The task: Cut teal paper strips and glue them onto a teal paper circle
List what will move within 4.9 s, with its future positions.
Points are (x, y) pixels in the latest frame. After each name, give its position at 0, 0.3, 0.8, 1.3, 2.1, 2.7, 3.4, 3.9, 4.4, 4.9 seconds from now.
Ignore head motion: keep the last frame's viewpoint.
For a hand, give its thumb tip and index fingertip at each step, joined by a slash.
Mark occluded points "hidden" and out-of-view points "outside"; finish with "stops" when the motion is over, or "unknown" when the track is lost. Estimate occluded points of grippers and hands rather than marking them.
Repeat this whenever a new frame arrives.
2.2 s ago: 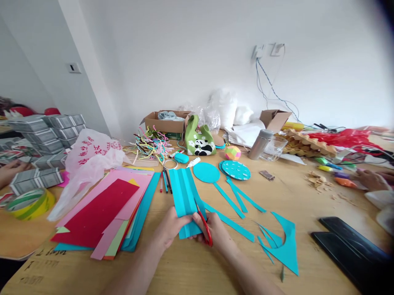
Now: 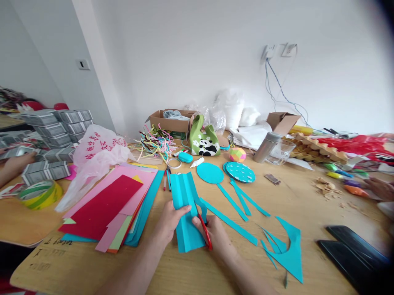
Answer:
creased teal paper sheet: (186, 210) (186, 211) (187, 212) (188, 214) (189, 215) (190, 216) (192, 218) (194, 221) (195, 223) (194, 226)
red-handled scissors: (204, 227) (205, 227) (205, 227) (206, 225) (208, 223) (208, 224) (209, 223) (210, 222) stops
teal paper strip: hidden hidden hidden hidden (200, 197) (202, 197) (205, 198) (207, 199) (209, 201) (208, 202)
left hand: (194, 205)/(192, 202) (194, 207)/(193, 203) (195, 208)/(195, 203) (196, 209)/(195, 204) (198, 210)/(199, 204) (201, 212)/(201, 207) (203, 215)/(203, 207) (204, 217)/(204, 210) (205, 219)/(204, 211) (193, 199)/(197, 202)
right hand: (190, 219)/(204, 230) (190, 217)/(204, 230) (191, 217)/(203, 230) (191, 215)/(203, 229) (194, 213)/(207, 229) (193, 213)/(208, 229) (197, 210)/(208, 227) stops

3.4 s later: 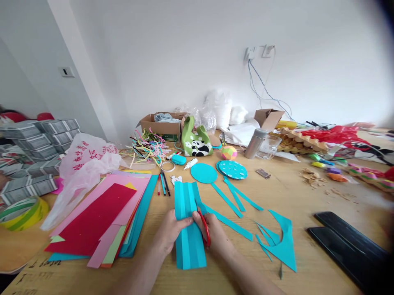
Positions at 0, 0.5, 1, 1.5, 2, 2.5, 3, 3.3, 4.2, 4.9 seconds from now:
creased teal paper sheet: (187, 221) (189, 224) (191, 226) (189, 229) (189, 235) (189, 235) (190, 237) stops
teal paper strip: (198, 199) (201, 200) (204, 201) (203, 203) (200, 206) (202, 206) (203, 206) (204, 206) (206, 206) (206, 194)
left hand: (197, 216)/(197, 209) (199, 219)/(198, 211) (200, 220)/(199, 212) (186, 202)/(192, 204) (192, 210)/(193, 210) (192, 211)/(194, 210) (194, 211)/(195, 210) (195, 213)/(196, 211) (198, 217)/(198, 214) (197, 218)/(197, 215)
right hand: (191, 212)/(203, 229) (192, 210)/(200, 228) (195, 208)/(199, 225) (193, 211)/(202, 228) (190, 214)/(199, 231) (191, 213)/(198, 230) (192, 211)/(200, 229) (192, 211)/(201, 230) (194, 207)/(200, 227) (197, 206)/(201, 228)

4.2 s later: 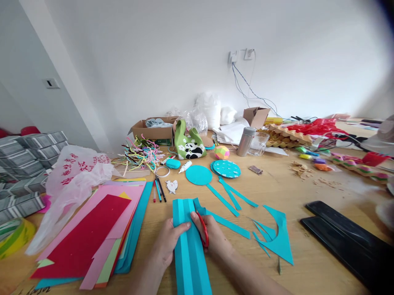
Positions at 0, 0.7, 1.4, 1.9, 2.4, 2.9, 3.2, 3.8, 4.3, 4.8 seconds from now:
creased teal paper sheet: (188, 245) (188, 245) (180, 216) (192, 208) (169, 191) (165, 193) (167, 194) (168, 198) stops
red-handled scissors: (202, 223) (203, 221) (206, 218) (209, 216) (204, 217) (199, 231) (198, 238) (197, 235) stops
teal paper strip: (200, 210) (197, 197) stops
left hand: (194, 221)/(194, 218) (193, 222)/(194, 219) (183, 216)/(187, 214) (190, 217)/(193, 214) (175, 205)/(172, 195) (173, 204)/(169, 191) (175, 205)/(173, 194) (176, 207)/(175, 207) stops

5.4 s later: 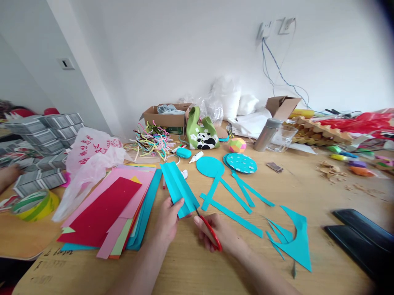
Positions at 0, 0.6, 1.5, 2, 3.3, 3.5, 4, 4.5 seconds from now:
creased teal paper sheet: (179, 189) (181, 189) (182, 190) (182, 190) (185, 192) (184, 192) (185, 192) (188, 193)
left hand: (188, 198)/(187, 192) (189, 199)/(187, 197) (190, 199)/(190, 196) (191, 200)/(190, 198) (194, 201)/(194, 200) (194, 202)/(193, 199) (195, 202)/(196, 199) (196, 204)/(199, 200)

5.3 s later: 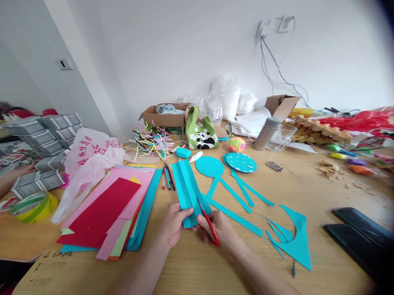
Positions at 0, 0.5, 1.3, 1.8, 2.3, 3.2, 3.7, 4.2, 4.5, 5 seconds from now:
creased teal paper sheet: (187, 193) (188, 197) (187, 195) (183, 203) (181, 205) (176, 203) (174, 200) (179, 203) (182, 205) (185, 208)
red-handled scissors: (208, 222) (207, 223) (206, 224) (204, 228) (204, 230) (203, 235) (203, 236) (203, 231) (204, 228) (204, 227)
left hand: (199, 208)/(200, 209) (196, 206)/(198, 203) (196, 205)/(197, 206) (185, 194)/(189, 195) (186, 199)/(186, 196) (181, 196)/(179, 191) (177, 194)/(173, 188) (183, 197)/(182, 194) (189, 202)/(188, 201) (192, 204)/(190, 206)
right hand: (194, 215)/(201, 235) (189, 232)/(204, 238) (189, 226)/(200, 238) (187, 241)/(202, 238) (197, 240)/(199, 241) (191, 239)/(203, 240) (190, 237)/(206, 238) unknown

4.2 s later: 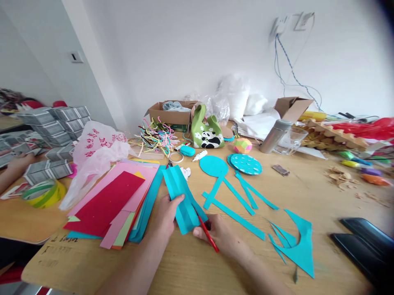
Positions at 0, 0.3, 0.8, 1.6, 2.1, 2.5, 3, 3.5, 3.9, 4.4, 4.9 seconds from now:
creased teal paper sheet: (182, 200) (185, 202) (188, 205) (188, 205) (188, 205) (188, 205) (189, 207) (191, 208) (191, 209) (192, 216) (193, 218)
left hand: (187, 194)/(185, 191) (193, 199)/(191, 199) (195, 202)/(193, 203) (195, 203)/(194, 204) (195, 202)/(194, 204) (196, 203)/(193, 205) (197, 204)/(195, 204) (199, 206)/(198, 204) (199, 202)/(199, 201) stops

